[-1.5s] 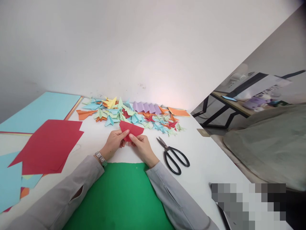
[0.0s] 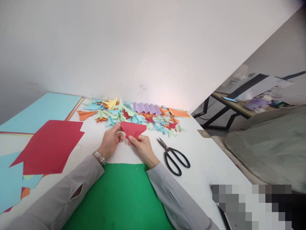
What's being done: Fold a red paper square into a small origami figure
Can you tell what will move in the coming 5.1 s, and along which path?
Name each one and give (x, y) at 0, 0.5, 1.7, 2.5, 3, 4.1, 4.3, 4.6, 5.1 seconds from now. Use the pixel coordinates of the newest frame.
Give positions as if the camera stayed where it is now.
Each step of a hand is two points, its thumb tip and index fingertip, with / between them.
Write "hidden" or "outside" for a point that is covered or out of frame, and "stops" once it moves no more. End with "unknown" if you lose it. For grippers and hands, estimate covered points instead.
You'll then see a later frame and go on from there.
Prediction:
left hand: (122, 122)/(124, 130) (132, 134)/(129, 138) (130, 135)/(128, 140) (128, 132)/(130, 129) (127, 131)/(130, 126) (131, 133)/(130, 127) (133, 135)/(131, 134) (132, 133)/(128, 135) (131, 134)/(130, 127)
right hand: (128, 136)/(129, 143) (133, 132)/(133, 138) (135, 132)/(135, 134) (138, 133)/(138, 131) (140, 133)/(140, 131) (132, 135)/(135, 129) (130, 136)/(134, 130) (130, 136)/(133, 132) (139, 129)/(136, 130)

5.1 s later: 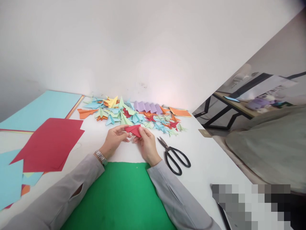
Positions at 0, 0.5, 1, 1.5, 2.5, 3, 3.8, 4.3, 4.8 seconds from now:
small red origami paper: (133, 130) (133, 131) (135, 132) (126, 132) (129, 141) (131, 140) (133, 138) (130, 140) (127, 143)
left hand: (132, 133)/(130, 126) (129, 127)/(128, 134) (127, 125)/(126, 128) (126, 125)/(127, 127) (132, 131)/(130, 134) (135, 138)/(132, 135) (135, 143)/(133, 131) (133, 135)/(130, 131) (126, 136)/(124, 134)
right hand: (139, 128)/(136, 129) (134, 132)/(134, 128) (138, 130)/(137, 127) (129, 137)/(129, 132) (131, 134)/(132, 135) (133, 132)/(134, 135) (137, 130)/(138, 131) (134, 131)/(131, 135) (130, 139)/(128, 136)

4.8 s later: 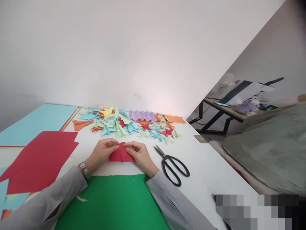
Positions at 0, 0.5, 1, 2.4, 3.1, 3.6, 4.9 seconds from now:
left hand: (121, 146)/(119, 144) (122, 152)/(122, 145) (121, 150)/(122, 145) (123, 148)/(122, 149) stops
right hand: (126, 149)/(123, 146) (128, 150)/(126, 143) (125, 150)/(124, 146) (124, 148)/(125, 148) (125, 147)/(128, 148) (125, 147)/(129, 147) (123, 148)/(126, 152)

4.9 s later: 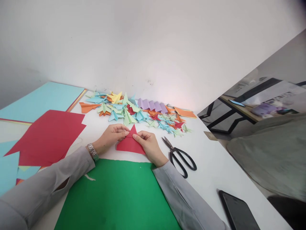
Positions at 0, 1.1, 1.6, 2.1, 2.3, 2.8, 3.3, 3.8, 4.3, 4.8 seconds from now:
small red origami paper: (131, 142) (130, 144) (129, 144) (130, 145) (131, 143) (130, 148) (128, 155) (130, 146) stops
left hand: (132, 133)/(129, 132) (133, 138)/(129, 132) (134, 139)/(130, 133) (135, 139)/(129, 134) (134, 137)/(129, 133) (132, 140)/(131, 133) (132, 148)/(135, 133) (132, 137)/(131, 129) (134, 140)/(132, 131) (135, 142)/(134, 134)
right hand: (132, 135)/(134, 140) (131, 136)/(133, 142) (131, 135)/(133, 143) (131, 135)/(136, 144) (132, 134)/(137, 143) (129, 137)/(136, 145) (135, 131)/(135, 147) (131, 136)/(139, 144) stops

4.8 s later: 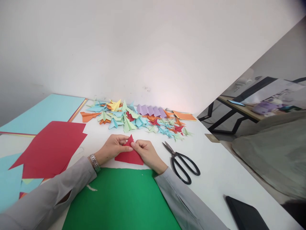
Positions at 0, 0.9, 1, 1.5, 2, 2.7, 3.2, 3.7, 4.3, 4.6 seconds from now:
small red origami paper: (130, 153) (131, 149) (131, 150) (132, 149) (131, 150) (137, 141) (139, 141) (136, 143) (136, 141) (136, 138)
left hand: (135, 149)/(134, 141) (132, 140)/(131, 136) (133, 141)/(131, 137) (132, 140)/(132, 136) (132, 141)/(130, 136) (131, 142)/(130, 139) (133, 149)/(133, 136) (132, 150)/(134, 140) (136, 147)/(134, 135) (133, 140)/(132, 135)
right hand: (131, 142)/(138, 152) (134, 139)/(139, 149) (132, 141)/(138, 149) (134, 140)/(139, 150) (133, 142)/(137, 150) (132, 143)/(132, 142) (136, 141)/(135, 139) (133, 143)/(132, 143) (138, 137)/(134, 142) (141, 142)/(133, 138)

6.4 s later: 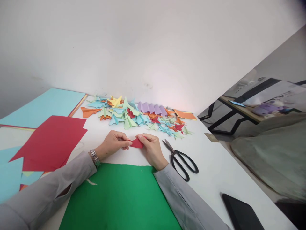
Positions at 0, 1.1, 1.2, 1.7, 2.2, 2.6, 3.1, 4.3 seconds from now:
small red origami paper: (137, 142) (141, 140) (141, 140) (142, 138) (142, 138) (144, 136) (143, 137) (141, 138)
left hand: (135, 143)/(130, 145) (136, 143)/(132, 144) (136, 144)/(131, 145) (134, 140)/(131, 142) (135, 140)/(132, 142) (133, 137)/(134, 140) (133, 135)/(135, 138) (134, 140)/(134, 141)
right hand: (137, 135)/(136, 138) (133, 141)/(133, 141) (132, 141)/(133, 141) (136, 138)/(136, 139) (135, 138)/(135, 138) (137, 136)/(138, 136) (137, 135)/(138, 136) (133, 140)/(134, 140)

